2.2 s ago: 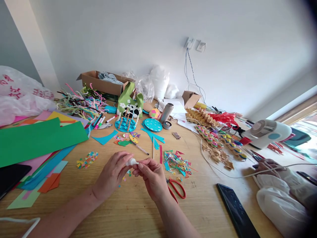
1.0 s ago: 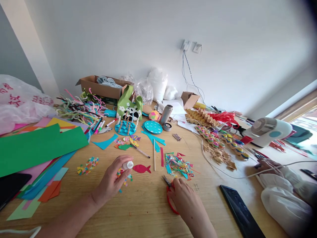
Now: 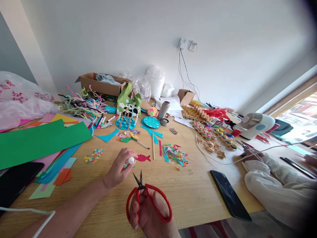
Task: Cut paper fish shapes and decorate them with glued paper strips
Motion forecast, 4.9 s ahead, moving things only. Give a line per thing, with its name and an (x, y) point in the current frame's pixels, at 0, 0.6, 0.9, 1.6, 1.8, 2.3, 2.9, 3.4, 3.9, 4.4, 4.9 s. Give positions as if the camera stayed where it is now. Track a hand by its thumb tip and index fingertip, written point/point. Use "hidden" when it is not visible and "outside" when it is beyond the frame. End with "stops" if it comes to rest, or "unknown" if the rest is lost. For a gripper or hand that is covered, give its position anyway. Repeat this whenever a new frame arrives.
small white glue bottle: (130, 161) (130, 162) (130, 162) (131, 163) (133, 167) (134, 171) (132, 164) (132, 163) (131, 163) (130, 163) (133, 165)
red-handled scissors: (145, 197) (142, 190) (142, 189) (143, 192) (149, 191) (150, 192) (143, 197) (142, 197) (141, 197) (141, 197) (150, 196)
left hand: (133, 161)/(138, 159) (132, 162)/(138, 161) (131, 162)/(137, 161) (132, 163)/(137, 164) (134, 167)/(139, 169) (138, 173)/(142, 174) (136, 163)/(140, 162) (137, 162)/(139, 161) (136, 161)/(138, 161) (135, 160)/(137, 160) (133, 165)/(138, 162)
right hand: (154, 192)/(139, 196) (153, 182)/(138, 189) (153, 181)/(138, 189) (147, 190)/(140, 196) (152, 187)/(147, 195) (148, 197)/(150, 191) (151, 189)/(139, 197) (149, 188)/(138, 193) (150, 188)/(137, 192) (150, 187)/(138, 204) (155, 187)/(145, 193)

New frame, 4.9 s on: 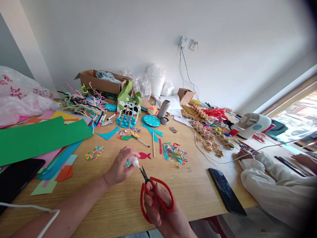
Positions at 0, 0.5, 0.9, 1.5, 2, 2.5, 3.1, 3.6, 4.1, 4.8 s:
small white glue bottle: (134, 162) (135, 167) (135, 174) (136, 174) (144, 185) (145, 188) (143, 190) (142, 187) stops
red-handled scissors: (152, 191) (158, 195) (159, 201) (173, 191) (180, 180) (186, 181) (185, 179) (164, 181) (158, 180) (158, 181)
left hand: (134, 162)/(140, 160) (136, 168)/(141, 169) (135, 177)/(141, 179) (134, 179)/(140, 180) (143, 186)/(152, 186) (139, 192)/(155, 187) (141, 181)/(156, 177) (152, 170)/(150, 170) (149, 166)/(144, 168) (147, 169)/(143, 172)
right hand: (157, 183)/(147, 189) (161, 186)/(154, 196) (160, 193)/(159, 206) (170, 191)/(169, 192) (180, 179)/(181, 178) (186, 180)/(188, 180) (187, 178)/(187, 179) (164, 184)/(163, 177) (157, 183)/(154, 176) (158, 189)/(154, 178)

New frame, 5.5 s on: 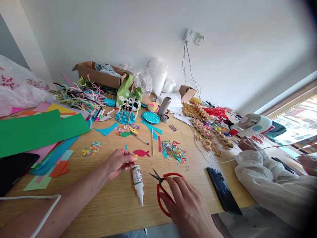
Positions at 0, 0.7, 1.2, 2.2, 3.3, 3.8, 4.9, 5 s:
small white glue bottle: (138, 182) (138, 182) (138, 182) (147, 136) (146, 139) stops
red-handled scissors: (165, 188) (178, 180) (178, 180) (180, 176) stops
small yellow paper scrap: (136, 156) (151, 165) (160, 170) hidden hidden hidden hidden hidden
left hand: (139, 160)/(135, 162) (150, 163)/(149, 167) (155, 163)/(163, 162) (132, 162)/(135, 156) (138, 164)/(140, 154) stops
right hand: (163, 189)/(162, 180) (180, 178)/(180, 180) (177, 174)/(176, 177) (144, 136)/(146, 138) (140, 144)/(144, 144) stops

